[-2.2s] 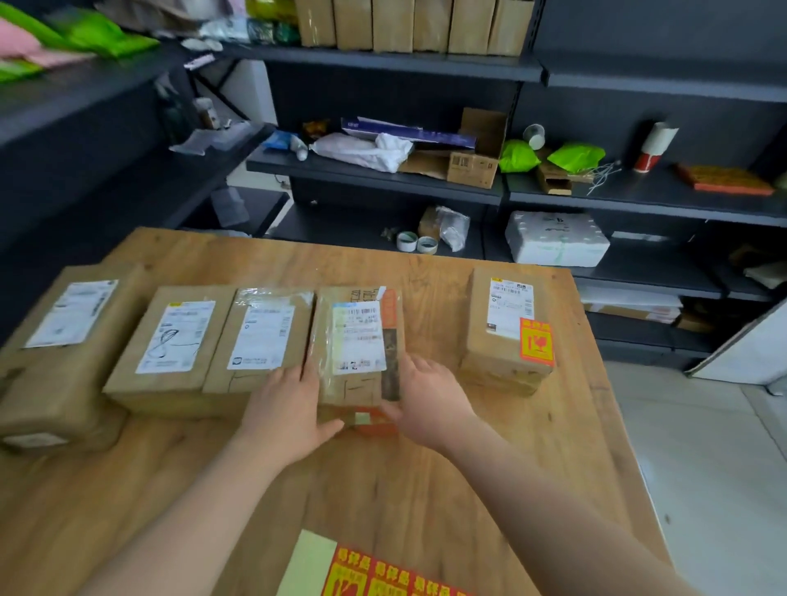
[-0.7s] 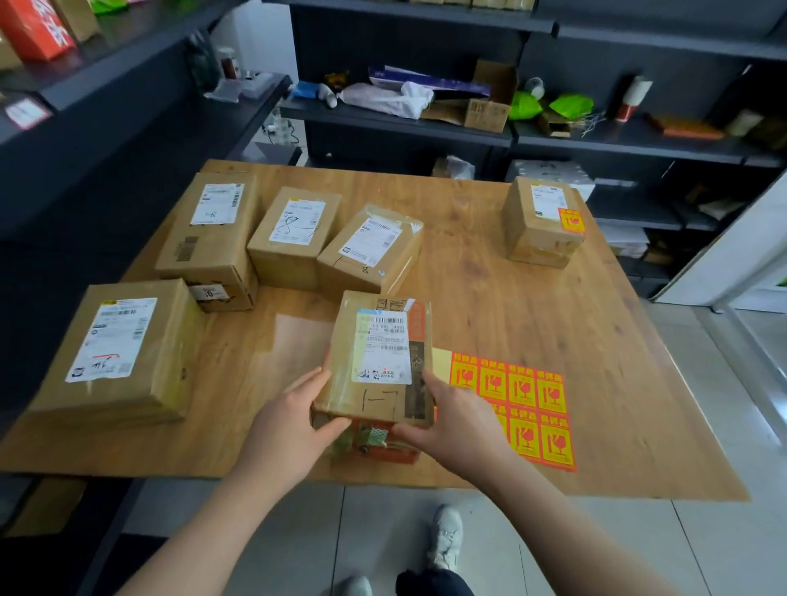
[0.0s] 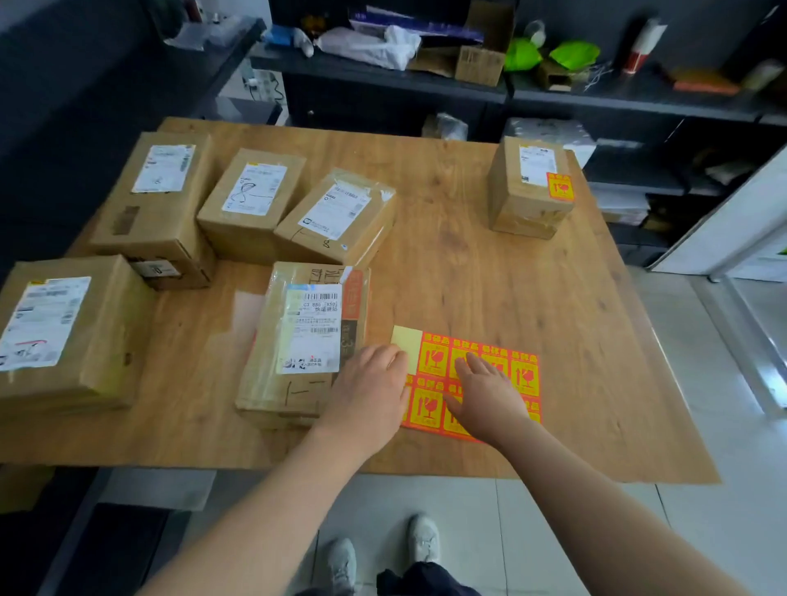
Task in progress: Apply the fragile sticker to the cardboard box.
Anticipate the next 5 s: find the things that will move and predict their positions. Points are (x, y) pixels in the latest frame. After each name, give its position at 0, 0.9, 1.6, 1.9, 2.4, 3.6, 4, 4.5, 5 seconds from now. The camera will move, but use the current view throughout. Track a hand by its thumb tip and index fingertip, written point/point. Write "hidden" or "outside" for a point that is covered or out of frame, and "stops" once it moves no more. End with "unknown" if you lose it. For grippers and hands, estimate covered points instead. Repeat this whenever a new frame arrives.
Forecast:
sheet of fragile stickers: (465, 383) (482, 382) (497, 370) (505, 379) (505, 385) (493, 380) stops
red and yellow fragile sticker: (434, 355) (447, 353) (451, 356) (459, 358) (465, 358) (484, 345) (461, 352) (354, 370) (345, 367)
red and yellow fragile sticker: hidden (431, 421) (460, 417) (461, 422) (459, 427) (453, 404) stops
red and yellow fragile sticker: (427, 406) (464, 410) (493, 408) (497, 414) (490, 419) (481, 403) stops
left hand: (411, 381)/(407, 347) (458, 390)/(444, 385) (466, 387)/(468, 381) (470, 390)/(474, 388) (464, 395)/(465, 395) (479, 351)/(485, 372) (452, 351)/(448, 369) (341, 360)/(336, 384) (328, 351)/(307, 374)
right hand: (442, 391)/(455, 352) (459, 383)/(453, 369) (470, 384)/(463, 377) (475, 378)/(470, 379) (482, 378)/(479, 380) (504, 376)/(506, 374) (478, 345)/(480, 352) (376, 356)/(374, 378) (367, 353)/(366, 375)

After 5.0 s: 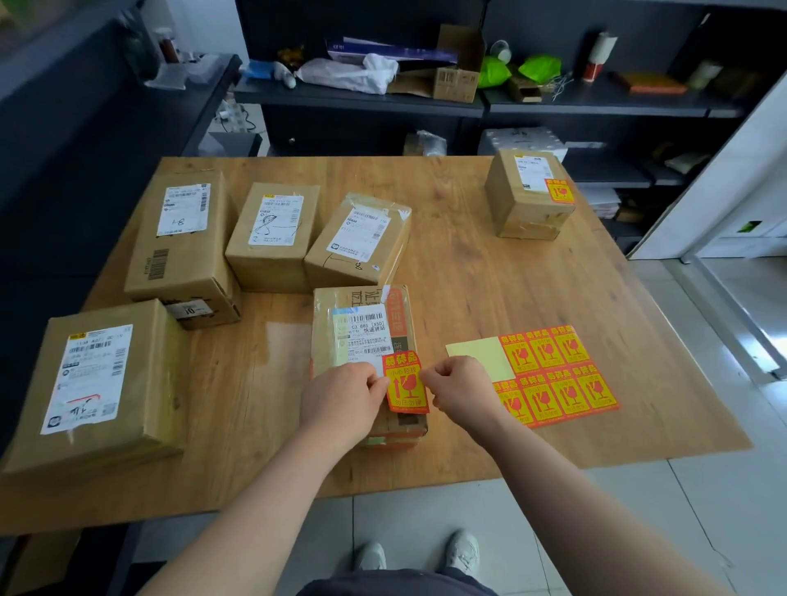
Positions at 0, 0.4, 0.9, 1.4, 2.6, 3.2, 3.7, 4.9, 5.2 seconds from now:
cardboard box with orange stripe: (364, 354) (364, 354) (364, 354) (364, 354) (364, 354) (364, 354) (364, 354) (494, 188) (477, 160)
red and yellow fragile sticker: (405, 382) (408, 374) (401, 381) (400, 383) (402, 386) (396, 387) (396, 387) (531, 193) (505, 163)
left hand: (388, 369)/(371, 393) (399, 367)/(382, 394) (386, 366)/(371, 390) (389, 367)/(370, 388) (392, 384)/(385, 362) (375, 398)/(360, 346) (362, 397)/(348, 347) (481, 195)/(450, 166) (466, 165)/(439, 147)
right hand: (422, 366)/(424, 388) (425, 357)/(422, 378) (419, 365)/(419, 384) (417, 366)/(418, 384) (409, 376)/(414, 354) (418, 393)/(418, 348) (398, 405)/(396, 356) (535, 192)/(527, 202) (507, 160)/(504, 173)

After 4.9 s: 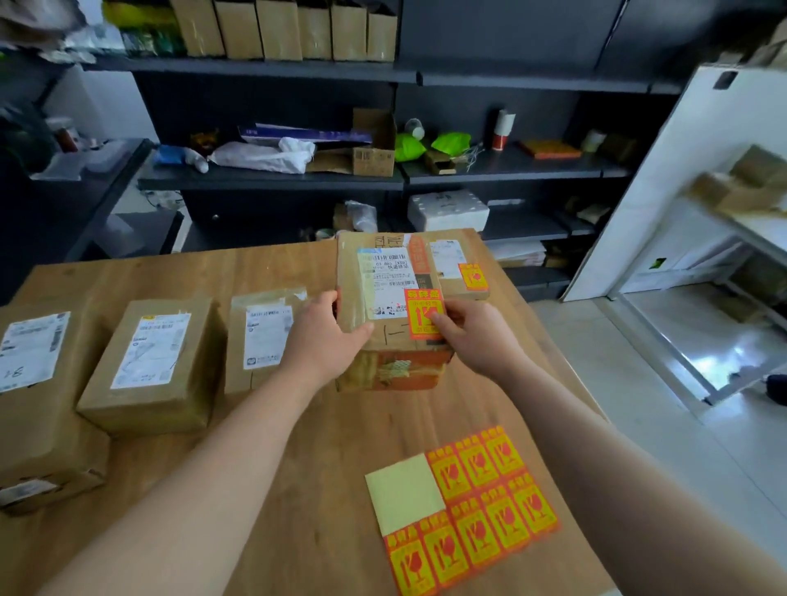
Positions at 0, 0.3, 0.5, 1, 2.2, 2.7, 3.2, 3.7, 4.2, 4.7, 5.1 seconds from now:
cardboard box with orange stripe: (390, 305) (380, 262) (374, 267) (368, 269) (368, 278) stops
cardboard box with clear-taped end: (262, 340) (262, 340) (262, 340) (262, 340) (280, 412) (274, 513) stops
sheet of fragile stickers: (457, 504) (457, 504) (457, 504) (457, 504) (457, 504) (457, 504) (457, 504) (455, 494) (456, 494) (465, 490) (469, 496)
red and yellow fragile sticker: (425, 313) (408, 264) (398, 265) (391, 271) stops
red and yellow fragile sticker: (411, 563) (411, 563) (411, 563) (411, 563) (411, 563) (411, 563) (411, 563) (416, 565) (420, 559) (438, 562) (439, 568)
red and yellow fragile sticker: (444, 547) (444, 547) (444, 547) (444, 547) (444, 547) (444, 547) (444, 547) (448, 552) (449, 551) (469, 553) (470, 559)
left hand: (372, 321)/(340, 286) (366, 271)/(339, 251) (362, 275)/(337, 257) (358, 279)/(340, 266) (261, 474)/(235, 439) outside/(203, 535) (373, 594)/(368, 553) (420, 558)/(388, 546) (416, 523)/(407, 516) (429, 528)/(429, 519) (427, 528)/(426, 521)
right hand: (431, 311)/(426, 318) (409, 261)/(409, 272) (400, 264)/(400, 273) (395, 274)/(400, 279) (307, 449)/(322, 439) (300, 579)/(317, 539) (430, 551)/(430, 502) (442, 559)/(425, 504) (438, 543)/(424, 503) (440, 525)/(436, 512) (442, 531)/(441, 521)

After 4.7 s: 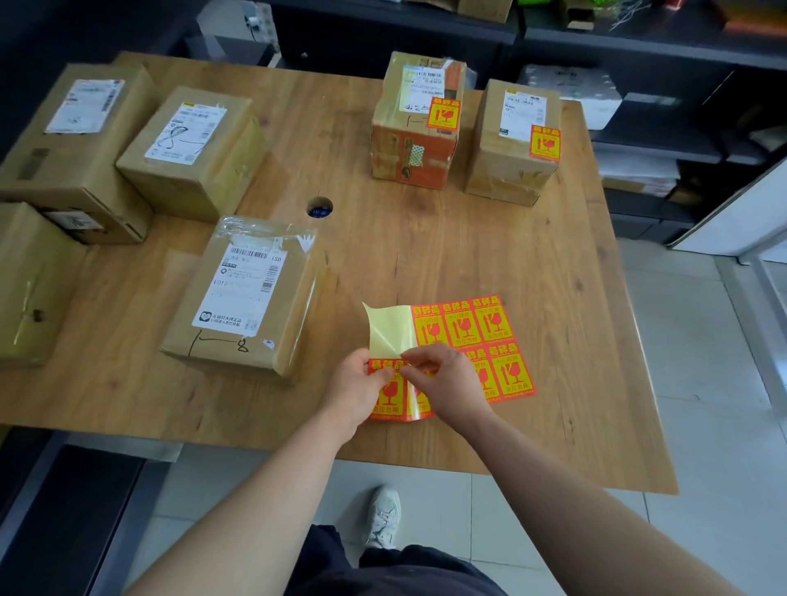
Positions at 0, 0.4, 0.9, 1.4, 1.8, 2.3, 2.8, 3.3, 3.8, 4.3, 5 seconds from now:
sheet of fragile stickers: (448, 358) (448, 363) (447, 366) (446, 375) (445, 374) (435, 353) (441, 356) (443, 375) stops
red and yellow fragile sticker: (387, 391) (386, 396) (383, 398) (381, 403) (379, 405) (382, 404) (415, 340) (358, 343) (254, 318) (229, 320) (228, 323)
red and yellow fragile sticker: (419, 396) (419, 402) (415, 404) (412, 410) (414, 413) (406, 377) (412, 388) (428, 398) stops
left hand: (392, 366)/(394, 357) (390, 364)/(390, 358) (387, 366)/(387, 360) (382, 362)/(387, 365) (370, 350)/(379, 370) (359, 352)/(353, 376) (366, 358)/(366, 367) (353, 331)/(353, 341) (257, 313)/(263, 319) (246, 317)/(230, 297) (251, 322)/(240, 308)
right hand: (402, 366)/(403, 356) (403, 372)/(405, 364) (399, 370)/(400, 365) (398, 374)/(401, 375) (397, 375)/(391, 369) (401, 396)/(399, 397) (450, 338)/(453, 339) (393, 319)/(393, 322) (300, 316)/(301, 334) (282, 318)/(281, 340) (284, 319)/(281, 336)

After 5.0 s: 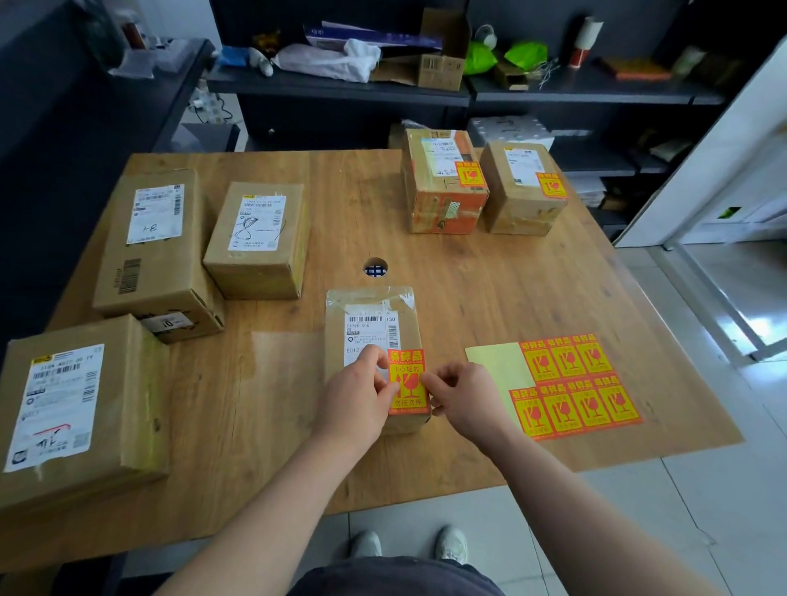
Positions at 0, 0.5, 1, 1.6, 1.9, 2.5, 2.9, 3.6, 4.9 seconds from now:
cardboard box with clear-taped end: (373, 348) (373, 348) (373, 348) (373, 348) (373, 348) (375, 343) (379, 198) (359, 169) (359, 180)
red and yellow fragile sticker: (407, 381) (408, 381) (406, 382) (398, 389) (398, 389) (406, 369) (412, 207) (379, 167) (379, 176)
left hand: (398, 378)/(390, 368) (398, 381)/(385, 368) (401, 381)/(393, 365) (393, 397)/(382, 348) (367, 391)/(352, 343) (359, 375)/(324, 334) (362, 220)/(340, 197) (345, 176)/(330, 168) (259, 269)/(222, 222)
right hand: (421, 370)/(423, 385) (419, 371)/(424, 385) (418, 372)/(438, 359) (413, 393)/(412, 350) (394, 403)/(385, 359) (412, 364)/(411, 360) (418, 209)/(412, 213) (384, 172)/(388, 185) (279, 264)/(290, 236)

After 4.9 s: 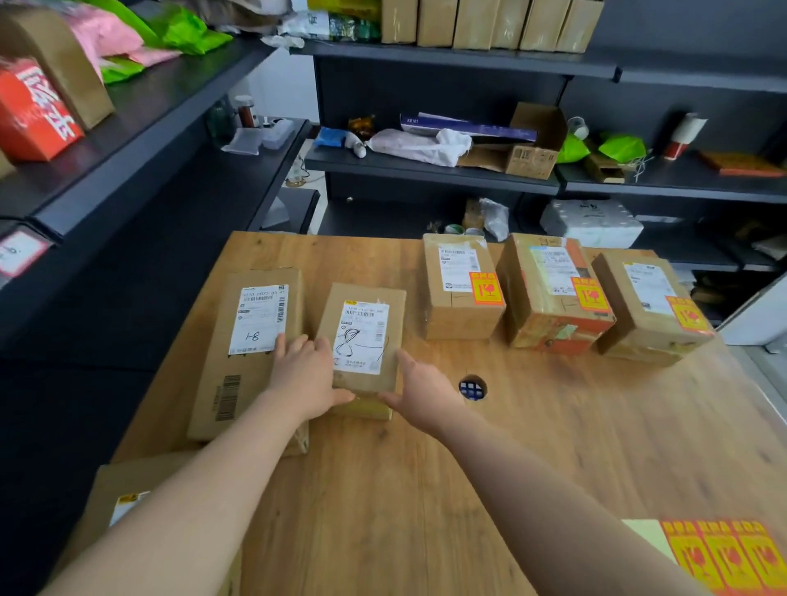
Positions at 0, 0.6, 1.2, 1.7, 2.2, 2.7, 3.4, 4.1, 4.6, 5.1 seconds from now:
cardboard box with large 8 on label: (360, 347) (442, 449) (487, 510) (477, 507) stops
sheet of fragile stickers: (707, 553) (707, 553) (707, 553) (707, 553) outside outside outside outside outside outside
left hand: (358, 393)/(323, 332) (447, 530)/(404, 454) outside/(459, 532) outside/(636, 570) outside/(620, 564) outside/(603, 541) outside outside/(647, 593) outside/(653, 595) (615, 579)/(608, 571)
right hand: (381, 392)/(393, 356) (483, 531)/(485, 468) outside/(563, 520) outside/(673, 565) outside/(660, 562) outside/(660, 569) outside outside outside outside

